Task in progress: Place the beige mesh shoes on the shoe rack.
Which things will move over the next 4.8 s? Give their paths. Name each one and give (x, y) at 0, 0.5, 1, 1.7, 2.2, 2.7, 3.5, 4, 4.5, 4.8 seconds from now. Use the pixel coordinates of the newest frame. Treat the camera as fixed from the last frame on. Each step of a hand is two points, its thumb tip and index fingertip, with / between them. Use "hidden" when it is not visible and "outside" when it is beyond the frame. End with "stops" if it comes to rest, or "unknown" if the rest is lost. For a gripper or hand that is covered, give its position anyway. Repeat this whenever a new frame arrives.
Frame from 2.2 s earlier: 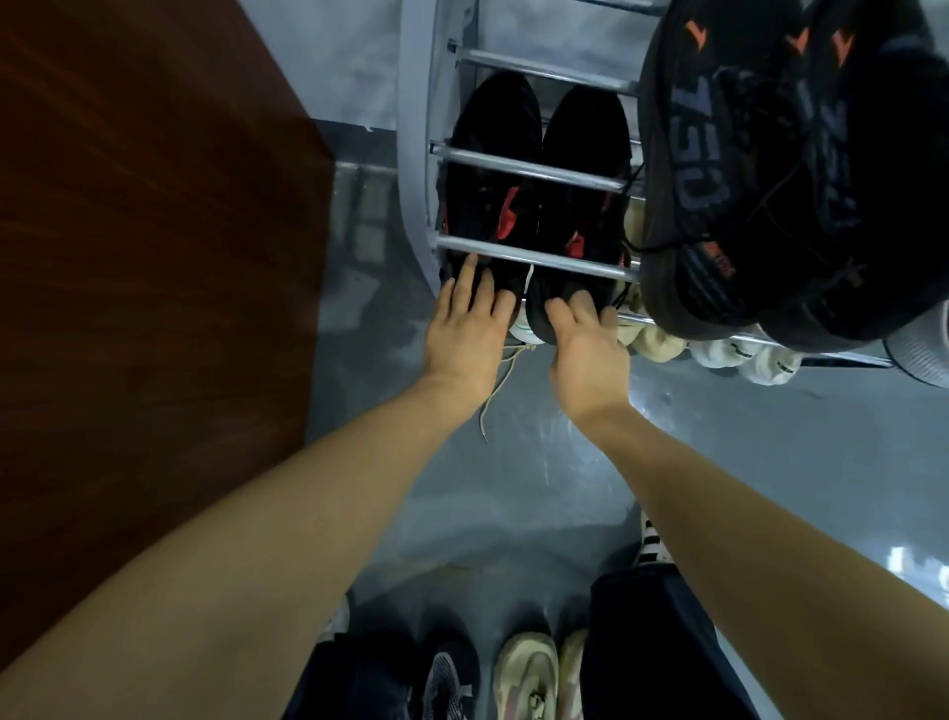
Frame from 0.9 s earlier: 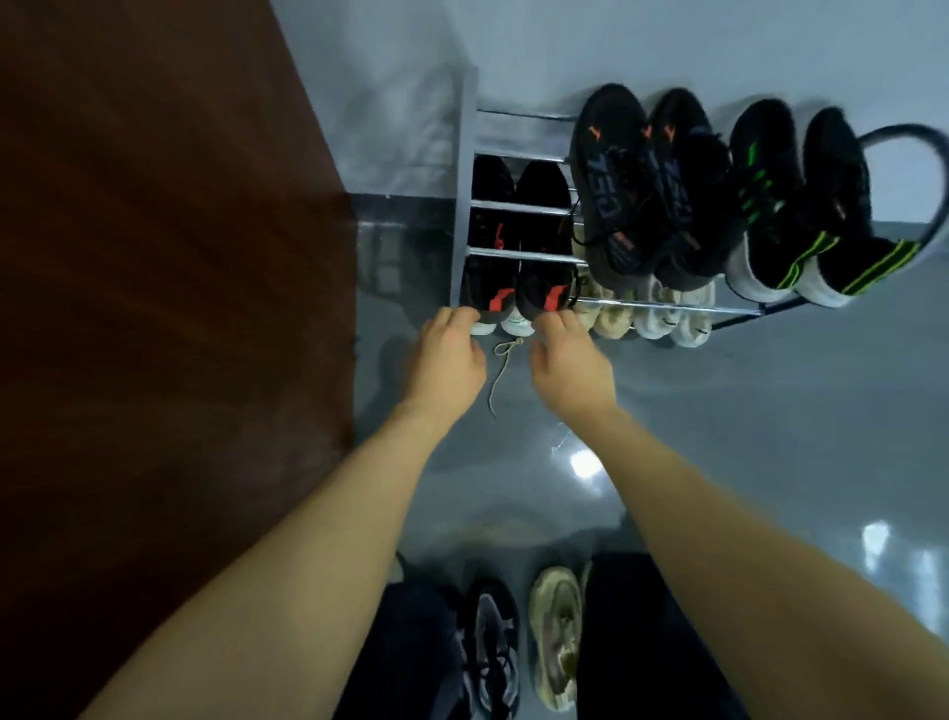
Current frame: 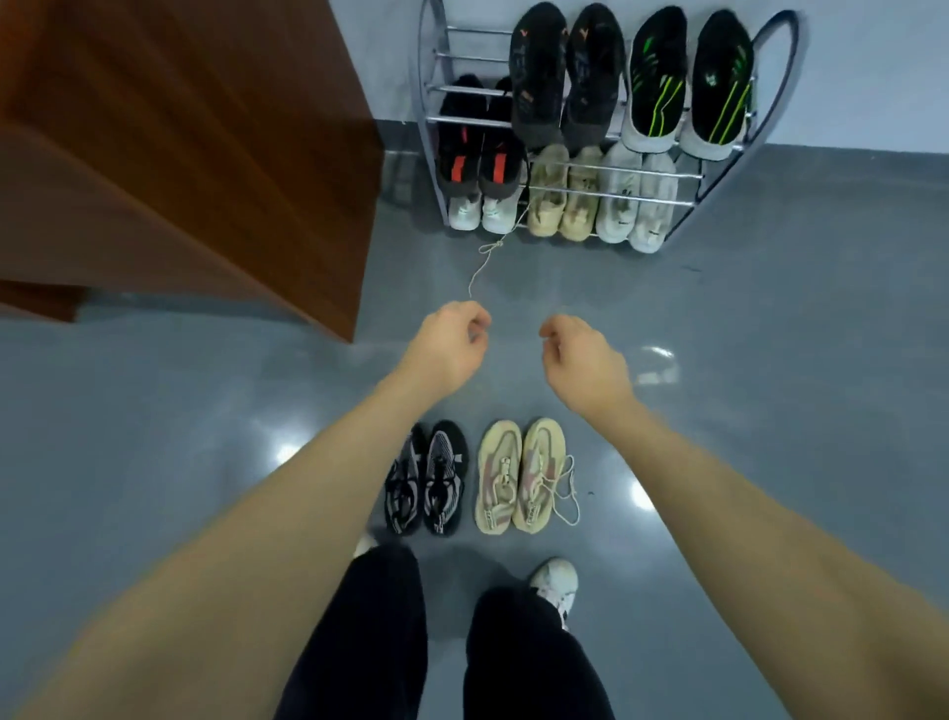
beige mesh shoe: (498, 477) (498, 477) (499, 468) (502, 502) (524, 421) (512, 259) (550, 177) (551, 167) stops
beige mesh shoe: (540, 474) (540, 474) (542, 466) (549, 494) (600, 402) (577, 264) (594, 179) (593, 168) stops
left hand: (475, 335)/(484, 325) (485, 484)/(491, 479) (503, 515)/(500, 510) (504, 489)/(507, 479) (534, 461)/(538, 393) (509, 295)/(529, 252) (532, 214)/(553, 190) (546, 206)/(559, 166) (548, 187)/(563, 154) (544, 186)/(559, 157)
right hand: (554, 340)/(545, 331) (547, 493)/(544, 485) (530, 510)/(532, 500) (546, 502)/(555, 484) (613, 458)/(606, 410) (595, 297)/(583, 255) (589, 215)/(587, 193) (585, 201)/(585, 163) (587, 199)/(582, 174) (587, 193)/(574, 165)

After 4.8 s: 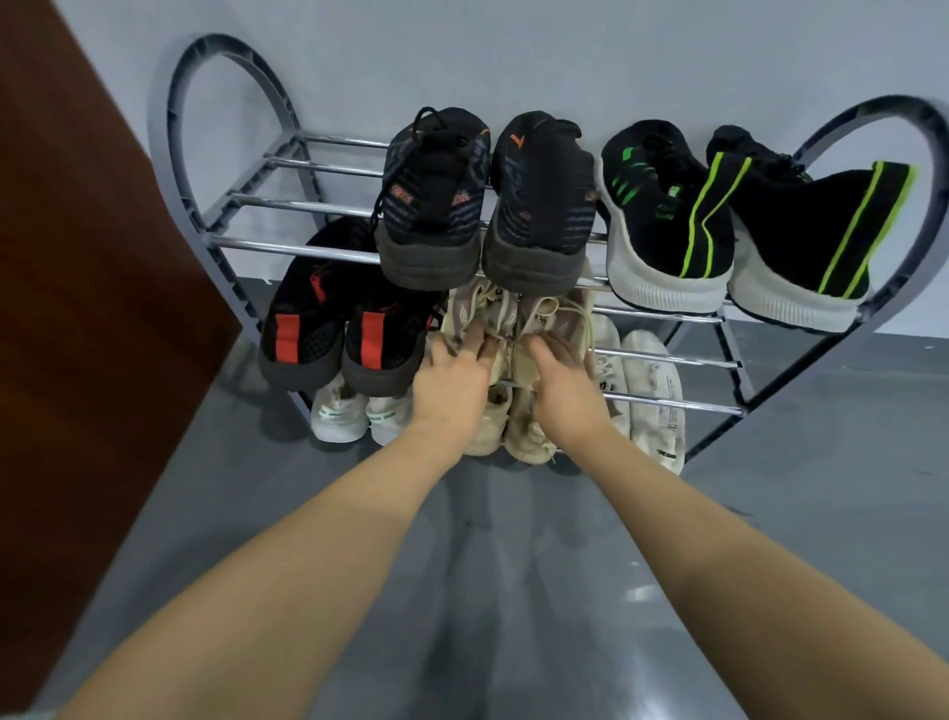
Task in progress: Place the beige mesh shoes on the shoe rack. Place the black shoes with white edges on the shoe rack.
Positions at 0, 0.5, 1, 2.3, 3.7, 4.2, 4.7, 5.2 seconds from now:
black shoe with white trim: outside outside outside outside hidden hidden hidden (692, 422)
black shoe with white trim: outside outside outside outside outside hidden hidden (921, 461)
left hand: (468, 372)/(493, 326) (464, 392)/(500, 329) (346, 461)/(388, 397) unknown
right hand: (548, 387)/(521, 338) (546, 406)/(524, 334) (523, 460)/(495, 399) unknown

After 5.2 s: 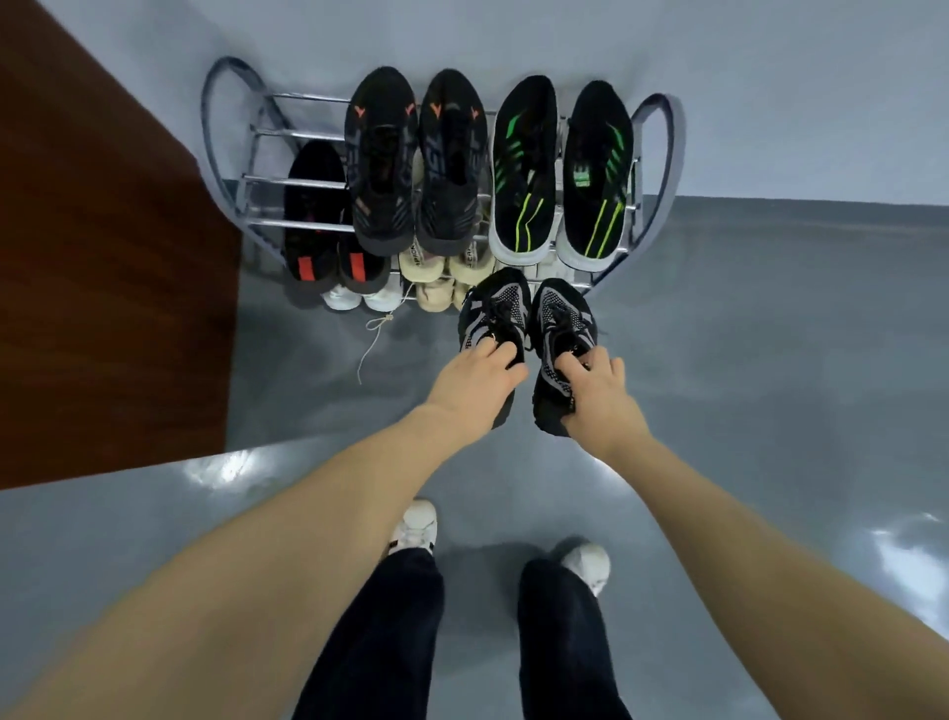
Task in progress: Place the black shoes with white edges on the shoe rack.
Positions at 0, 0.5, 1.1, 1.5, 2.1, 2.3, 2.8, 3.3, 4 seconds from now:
black shoe with white trim: (494, 338) (522, 302) (525, 278) (528, 275) (533, 260) (532, 258) (533, 262) (535, 262) hidden
black shoe with white trim: (564, 352) (583, 313) (569, 288) (573, 287) (576, 272) (576, 271) (576, 273) (578, 276) (597, 294)
left hand: (485, 401)/(518, 362) (505, 376)/(530, 332) (512, 332)/(534, 303) (525, 312)/(542, 294) (531, 295)/(548, 259) (523, 295)/(547, 255) (526, 288)/(551, 256) (529, 292)/(549, 258) (601, 260)/(611, 231)
right hand: (584, 409)/(563, 373) (591, 365)/(576, 341) (570, 330)/(558, 321) (573, 310)/(575, 294) (561, 293)/(563, 264) (555, 299)/(560, 266) (568, 296)/(563, 276) (565, 299)/(565, 265) (627, 253)/(637, 251)

